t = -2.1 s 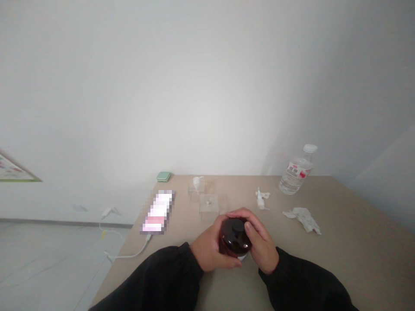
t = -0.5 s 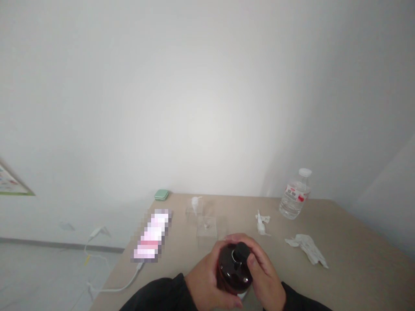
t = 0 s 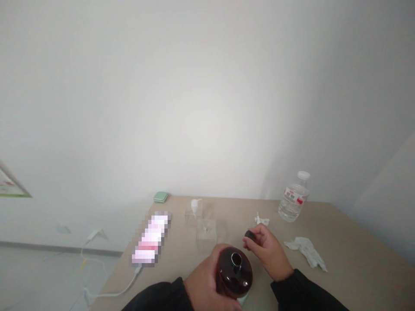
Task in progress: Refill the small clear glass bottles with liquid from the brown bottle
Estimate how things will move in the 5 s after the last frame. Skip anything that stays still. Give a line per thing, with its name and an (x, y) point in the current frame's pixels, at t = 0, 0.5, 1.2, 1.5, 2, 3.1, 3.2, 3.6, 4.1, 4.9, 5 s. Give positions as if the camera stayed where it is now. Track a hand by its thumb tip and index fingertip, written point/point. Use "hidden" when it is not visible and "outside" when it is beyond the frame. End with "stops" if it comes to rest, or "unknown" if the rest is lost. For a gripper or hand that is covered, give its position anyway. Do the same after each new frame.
brown bottle: (234, 275) (234, 274) (234, 275) (234, 274) (233, 277) (240, 274) (242, 272) (243, 262) (245, 259) stops
small square clear glass bottle: (206, 233) (206, 233) (206, 233) (206, 233) (206, 233) (206, 233) (209, 243) (212, 258) (216, 264) stops
left hand: outside/(239, 255) outside/(237, 254) outside/(238, 255) outside/(239, 254) (215, 281)/(213, 243) (216, 253)/(202, 220) (218, 258)/(204, 221) (220, 275)/(213, 231) (223, 283)/(218, 236) stops
right hand: (242, 236)/(249, 236) (247, 244)/(243, 239) (251, 243)/(248, 237) (246, 242)/(239, 234) (252, 293)/(234, 237) (240, 268)/(235, 240) (238, 266)/(235, 240) (234, 266)/(231, 241) (239, 268)/(233, 243) (236, 269)/(233, 247) (236, 270)/(233, 247)

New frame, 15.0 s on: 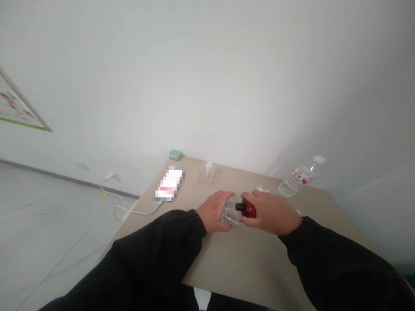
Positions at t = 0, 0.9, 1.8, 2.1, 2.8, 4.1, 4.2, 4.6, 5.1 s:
brown bottle: (250, 210) (249, 209) (240, 211) stops
small square clear glass bottle: (230, 212) (230, 211) (219, 196) stops
left hand: (231, 226)/(237, 194) (232, 225)/(236, 193) (222, 206)/(216, 178) (220, 204)/(215, 177) stops
right hand: (242, 217)/(246, 203) (242, 216)/(244, 202) (245, 203)/(245, 189) (247, 207)/(247, 191) (270, 201)/(264, 197) (261, 203)/(255, 198) (263, 203)/(257, 198) (265, 202)/(258, 195) (239, 216)/(252, 184)

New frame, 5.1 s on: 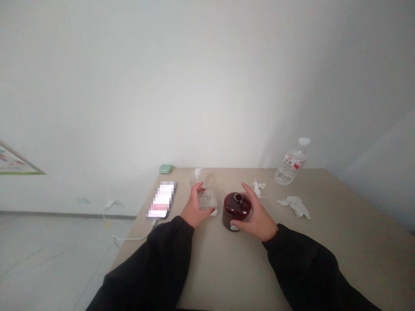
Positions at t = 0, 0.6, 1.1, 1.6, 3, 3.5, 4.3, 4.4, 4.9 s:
brown bottle: (236, 212) (232, 181) stops
small square clear glass bottle: (207, 202) (208, 202) (209, 202) (213, 205) (215, 212) (218, 211) (219, 214) stops
large crumpled white tissue: (296, 206) (296, 206) (289, 200) (292, 202) hidden (216, 208) (225, 207) (238, 200) hidden
left hand: (212, 208)/(202, 184) (213, 209)/(203, 184) (214, 210)/(204, 184) (217, 216)/(207, 186) (225, 227)/(216, 188) (221, 227)/(214, 188) (225, 230)/(214, 189) stops
right hand: (232, 219)/(240, 182) (226, 183)/(241, 158) (286, 197)/(289, 190) (293, 199)/(290, 198) (215, 217)/(207, 220) (219, 237)/(218, 241) (233, 227)/(231, 232) (240, 218)/(239, 224) (276, 197)/(272, 194)

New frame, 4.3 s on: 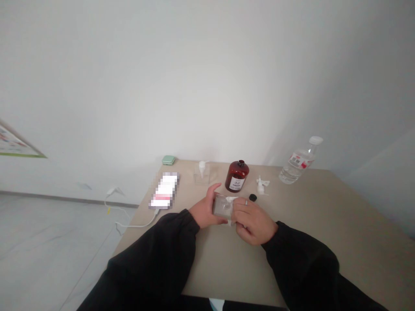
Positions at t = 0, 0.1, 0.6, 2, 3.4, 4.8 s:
large crumpled white tissue: (231, 201) (244, 195) hidden (301, 207) stops
white nozzle cap: (261, 187) (261, 187) (261, 187) (244, 192) (227, 202) (227, 202)
left hand: (228, 224)/(219, 183) (228, 224)/(219, 183) (228, 224)/(220, 184) (229, 224)/(220, 184) (229, 220)/(233, 193) (232, 220)/(232, 194)
right hand: (238, 222)/(235, 227) (245, 214)/(244, 219) (281, 195)/(277, 192) (241, 193)/(238, 190) (230, 201)/(221, 194) (227, 202)/(222, 195)

